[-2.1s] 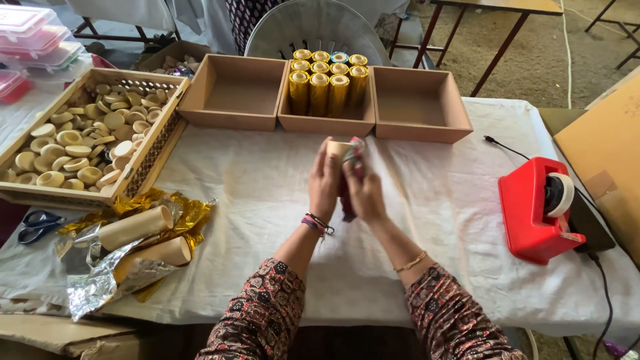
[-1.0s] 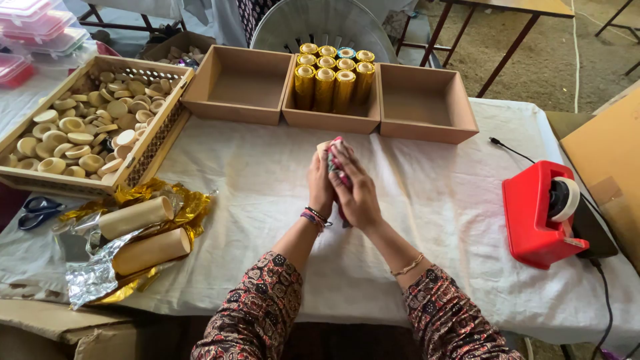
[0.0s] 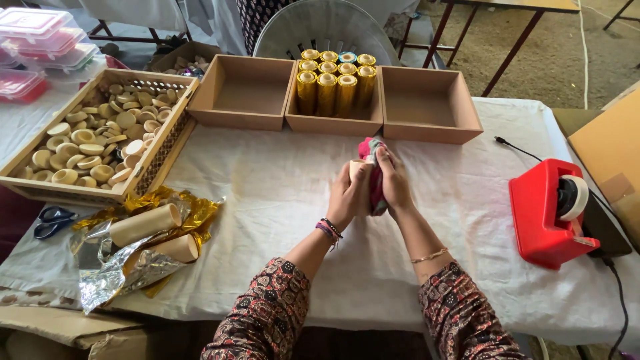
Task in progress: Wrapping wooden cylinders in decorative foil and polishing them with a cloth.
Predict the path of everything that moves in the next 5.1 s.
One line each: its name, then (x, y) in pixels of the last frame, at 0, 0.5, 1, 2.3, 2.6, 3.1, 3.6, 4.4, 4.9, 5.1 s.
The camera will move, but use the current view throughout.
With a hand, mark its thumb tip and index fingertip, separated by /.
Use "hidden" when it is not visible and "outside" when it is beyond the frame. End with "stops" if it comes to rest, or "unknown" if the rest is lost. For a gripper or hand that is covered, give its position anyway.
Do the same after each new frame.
pale wooden cylinder: (360, 182) (329, 172) (320, 168) (334, 167) (329, 169) (325, 165) (344, 179) (355, 180) (366, 159) (331, 164)
pink patterned cloth: (375, 177) (340, 179) (339, 185) (356, 197) (344, 195) (344, 201) (363, 190) (370, 185) (382, 181) (349, 186)
left hand: (359, 166)/(361, 161) (326, 156)/(337, 160) (306, 156)/(315, 151) (329, 152)/(323, 146) (320, 150)/(329, 162) (306, 152)/(326, 150) (337, 157)/(339, 150) (356, 165)/(348, 151) (353, 169)/(353, 150) (309, 152)/(321, 158)
right hand: (379, 148)/(365, 144) (336, 180)/(342, 150) (329, 186)/(335, 160) (349, 172)/(344, 166) (334, 182)/(335, 158) (333, 180)/(338, 150) (357, 162)/(351, 146) (369, 155)/(364, 158) (385, 148)/(382, 158) (339, 170)/(352, 161)

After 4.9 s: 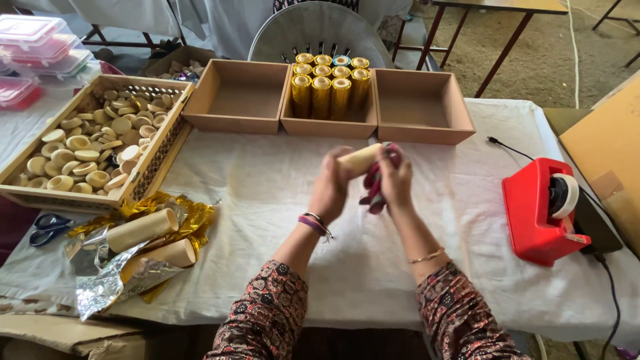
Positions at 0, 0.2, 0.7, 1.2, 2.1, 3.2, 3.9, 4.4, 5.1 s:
pale wooden cylinder: (360, 160) (325, 166) (351, 160) (374, 165) (352, 163) (377, 164) (379, 162) (355, 161) (352, 161)
pink patterned cloth: (376, 181) (343, 188) (370, 183) (392, 180) (373, 184) (393, 176) (398, 177) (375, 182) (373, 180)
left hand: (347, 170)/(346, 151) (302, 154)/(315, 159) (333, 159)/(334, 153) (370, 180)/(363, 158) (328, 155)/(336, 159) (379, 181)/(377, 156) (380, 185)/(378, 162) (339, 159)/(339, 158) (350, 165)/(342, 155)
right hand: (379, 148)/(376, 158) (333, 172)/(345, 163) (367, 155)/(367, 160) (390, 148)/(385, 153) (370, 154)/(374, 160) (391, 142)/(391, 154) (395, 140)/(393, 149) (364, 156)/(372, 159) (367, 151)/(371, 156)

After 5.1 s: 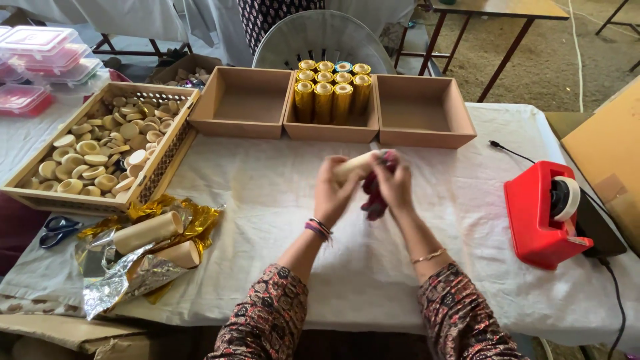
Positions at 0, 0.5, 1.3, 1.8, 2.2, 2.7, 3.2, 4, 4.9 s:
pale wooden cylinder: (355, 167) (337, 170) (361, 193) (326, 162) (351, 174) (338, 175) (335, 173) (340, 177) (334, 174)
pink patterned cloth: (376, 186) (357, 193) (380, 194) (333, 182) (370, 207) (353, 202) (356, 213) (361, 203) (347, 185)
left hand: (353, 171)/(345, 161) (316, 158)/(327, 163) (356, 174)/(371, 183) (336, 167)/(325, 148) (356, 170)/(335, 150) (338, 165)/(343, 161) (341, 162)/(336, 157) (357, 169)/(344, 159) (341, 167)/(333, 157)
right hand: (370, 157)/(374, 162) (346, 172)/(358, 170) (365, 164)/(369, 172) (325, 189)/(331, 160) (365, 163)/(348, 167) (346, 176)/(346, 151) (346, 175)/(340, 165) (365, 162)/(354, 161) (338, 177)/(345, 156)

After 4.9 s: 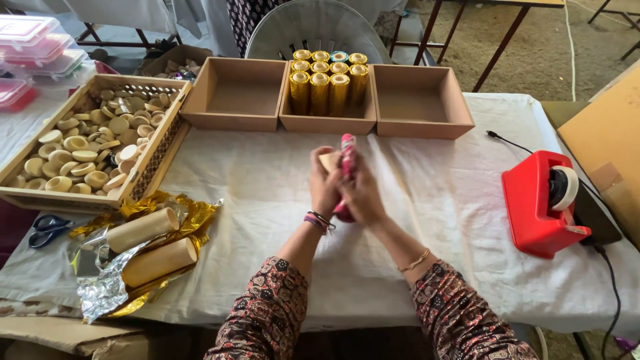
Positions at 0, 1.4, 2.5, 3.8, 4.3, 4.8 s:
pale wooden cylinder: (331, 167) (330, 167) (327, 178) (346, 162) (347, 174) (339, 171)
pink patterned cloth: (346, 178) (352, 201) (344, 214) (370, 193) (359, 165) (346, 171)
left hand: (338, 161)/(331, 150) (329, 151)/(328, 151) (318, 147)/(324, 162) (352, 156)/(324, 140) (351, 158)/(342, 148) (321, 151)/(332, 143)
right hand: (337, 170)/(343, 149) (352, 162)/(340, 169) (332, 175)/(329, 152) (372, 149)/(372, 166) (355, 163)/(363, 145) (342, 168)/(342, 149)

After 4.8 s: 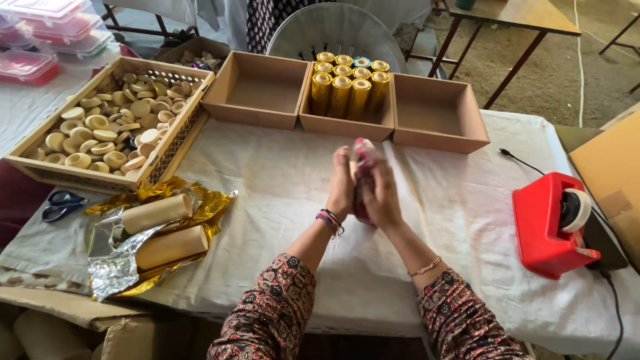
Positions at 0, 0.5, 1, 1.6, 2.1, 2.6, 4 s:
pale wooden cylinder: (353, 175) (381, 176) (352, 162) (366, 157) (375, 158) (350, 165) (366, 163)
pink patterned cloth: (363, 175) (396, 176) (375, 185) (393, 180) (396, 180) (378, 186) (394, 184)
left hand: (337, 154)/(348, 147) (394, 188)/(380, 156) (331, 150)/(335, 155) (358, 158)/(348, 149) (371, 165)/(358, 144) (335, 147)/(334, 157) (364, 163)/(350, 153)
right hand: (359, 172)/(361, 154) (391, 153)/(393, 158) (364, 173)/(374, 153) (383, 161)/(386, 153) (391, 154)/(390, 157) (364, 170)/(373, 159) (386, 157)/(388, 162)

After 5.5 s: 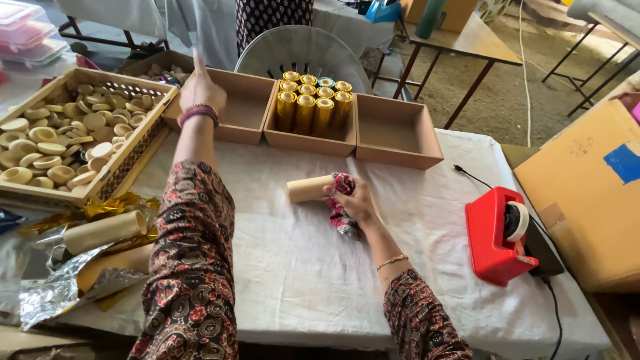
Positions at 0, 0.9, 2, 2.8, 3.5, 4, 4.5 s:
pale wooden cylinder: (311, 189) (333, 185) (319, 185) (333, 182) (313, 190) (311, 190) (325, 179)
pink patterned cloth: (342, 204) (362, 205) (346, 209) (358, 202) (343, 209) (343, 211) (354, 203)
left hand: (215, 90)/(191, 47) (327, 183)/(322, 172) (302, 167)/(306, 179) (329, 179)/(318, 165) (273, 140)/(252, 112) (228, 105)/(208, 77) (312, 180)/(309, 169)
right hand: (326, 189)/(330, 185) (351, 177)/(353, 181) (329, 188)/(336, 190) (351, 177)/(352, 182) (325, 190)/(329, 190) (324, 190)/(330, 191) (344, 178)/(346, 182)

